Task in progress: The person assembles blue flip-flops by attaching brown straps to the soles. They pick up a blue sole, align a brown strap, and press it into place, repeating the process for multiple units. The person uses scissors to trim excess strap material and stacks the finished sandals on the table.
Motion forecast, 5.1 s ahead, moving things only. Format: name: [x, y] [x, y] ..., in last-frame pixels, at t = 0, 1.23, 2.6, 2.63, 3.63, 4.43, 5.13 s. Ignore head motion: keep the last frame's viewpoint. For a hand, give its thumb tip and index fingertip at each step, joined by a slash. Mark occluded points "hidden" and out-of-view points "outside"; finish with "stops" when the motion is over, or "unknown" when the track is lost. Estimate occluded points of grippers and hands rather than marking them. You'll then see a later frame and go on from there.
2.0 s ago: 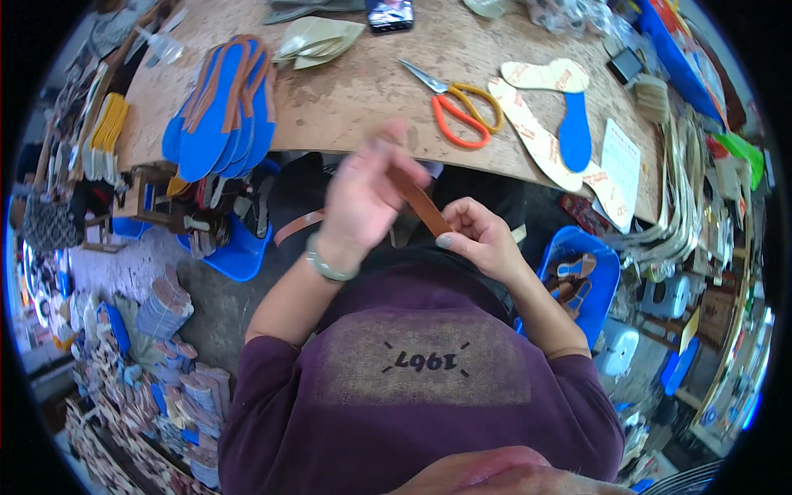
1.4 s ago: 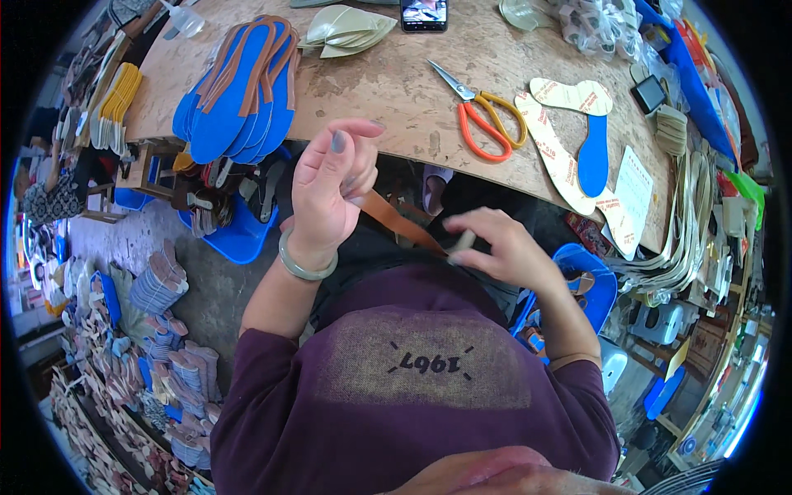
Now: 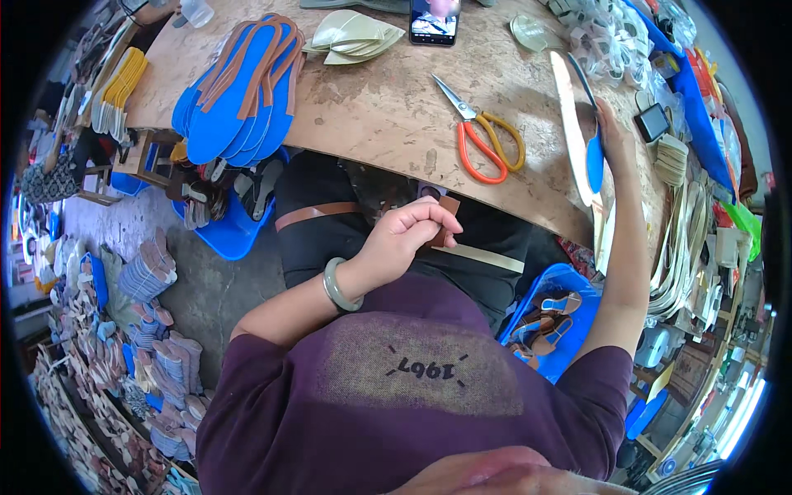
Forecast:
brown strap: [447, 220] [490, 243] [443, 184] [439, 185] [430, 205] [375, 158] [392, 160]
blue insole with cream backing: [583, 82] [411, 218] [384, 168] [385, 169] [396, 162] [342, 165] [346, 159]
cream printed insole-shaped backing paper: [573, 127] [539, 138] stops
left hand: [437, 229]/[455, 233] [433, 199]/[465, 175] [373, 134]/[381, 117] [375, 134]/[382, 117] [400, 162]/[412, 139] [339, 147]/[367, 131] [343, 121]/[376, 109]
right hand: [597, 115]/[593, 98] [471, 187]/[452, 161] [438, 150]/[433, 136] [436, 147]/[431, 133] [419, 156]/[411, 152] [385, 189]/[380, 177] [408, 167]/[403, 158]

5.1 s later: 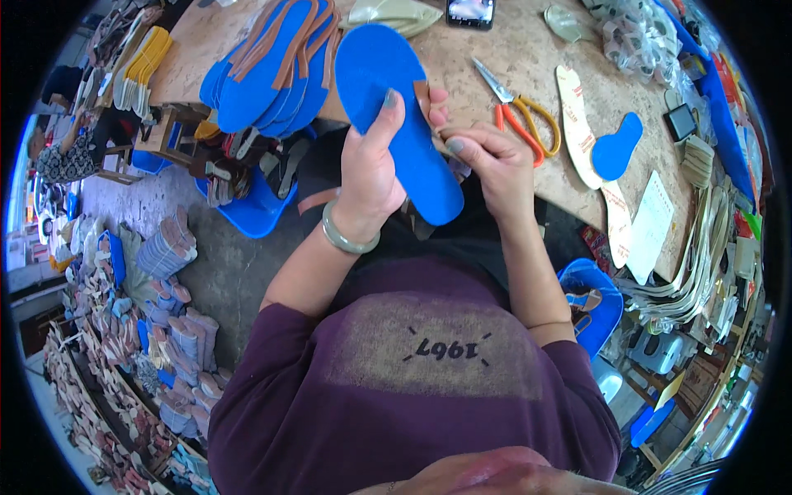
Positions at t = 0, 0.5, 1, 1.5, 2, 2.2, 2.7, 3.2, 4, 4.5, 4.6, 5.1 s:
brown strap: [436, 136] [431, 129] [448, 148] [448, 124] [438, 139] [449, 150] [426, 131] [414, 107] [443, 124] [424, 135] [410, 133] [368, 86]
blue insole with cream backing: [398, 124] [399, 127] [412, 133] [426, 134] [402, 123] [389, 112] [378, 109] [383, 115] [416, 134] [378, 104] [365, 103] [343, 103]
left hand: [390, 91]/[422, 83] [393, 92]/[421, 83] [409, 88]/[428, 86] [434, 105]/[448, 102] [406, 92]/[421, 84] [398, 80]/[418, 75] [380, 90]/[410, 74] [371, 89]/[407, 74] [420, 96]/[444, 83] [406, 109]/[420, 97] [383, 94]/[399, 86] [357, 101]/[387, 89]
right hand: [450, 145]/[445, 136] [443, 148]/[435, 143] [464, 150]/[467, 135] [449, 157]/[447, 156] [456, 175]/[459, 171] [475, 167]/[470, 150] [441, 124]/[426, 112] [433, 134]/[426, 128] [431, 134]/[432, 145] [438, 110]/[431, 93] [435, 134]/[435, 108] [425, 161]/[423, 154]

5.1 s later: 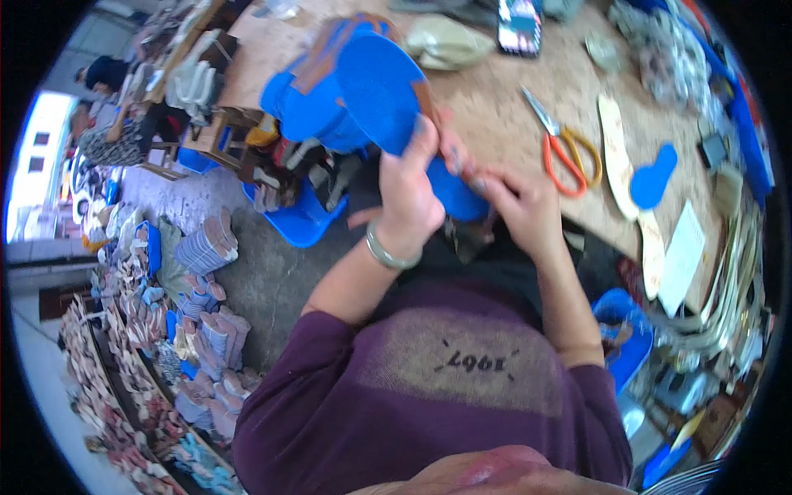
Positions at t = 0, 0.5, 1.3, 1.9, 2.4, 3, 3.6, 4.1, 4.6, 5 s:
brown strap: [428, 109] [436, 125] [496, 135] [540, 145] [523, 120] [463, 76] [460, 85] [434, 95] [409, 82] [391, 77]
blue insole with cream backing: [406, 124] [407, 127] [445, 152] [473, 173] [503, 187] [480, 158] [481, 168] [470, 168] [457, 159] [445, 153]
left hand: [420, 123]/[445, 113] [435, 132]/[447, 124] [492, 201]/[494, 181] [517, 174]/[514, 170] [527, 144]/[537, 156] [473, 94]/[487, 93] [468, 106]/[484, 111] [472, 125]/[482, 117] [465, 117]/[478, 104] [469, 130]/[483, 130]
right hand: [477, 183]/[475, 176] [494, 184]/[490, 169] [508, 198]/[514, 189] [566, 129]/[561, 112] [554, 127]/[548, 116] [512, 151]/[509, 142] [505, 156]/[500, 143] [504, 160]/[499, 149] [491, 158]/[490, 150] [506, 155]/[499, 148]

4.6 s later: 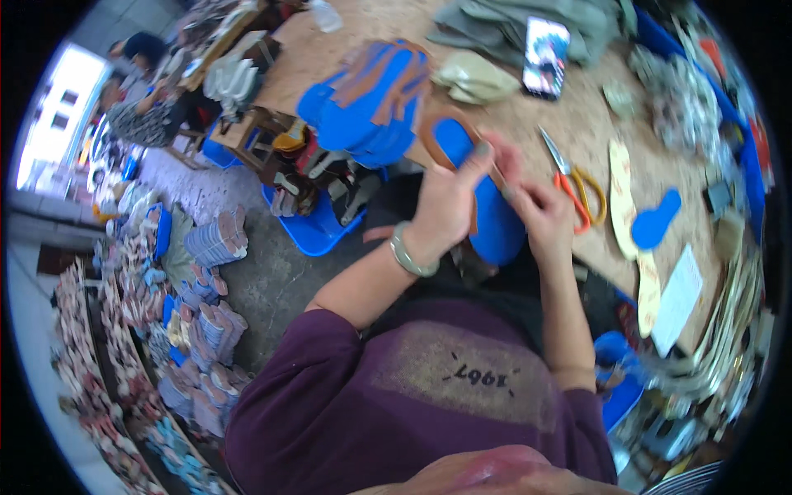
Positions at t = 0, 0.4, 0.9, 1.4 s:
brown strap: [443, 113] [428, 105] [440, 100] [513, 162]
blue insole with cream backing: [476, 188] [467, 181] [471, 175] [493, 189]
left hand: [488, 150]/[502, 141] [491, 162]/[503, 164] [502, 179]/[509, 171] [512, 221]/[515, 211]
right hand: [508, 191]/[508, 184] [521, 190]/[516, 183] [511, 200]/[506, 196] [556, 231]/[554, 211]

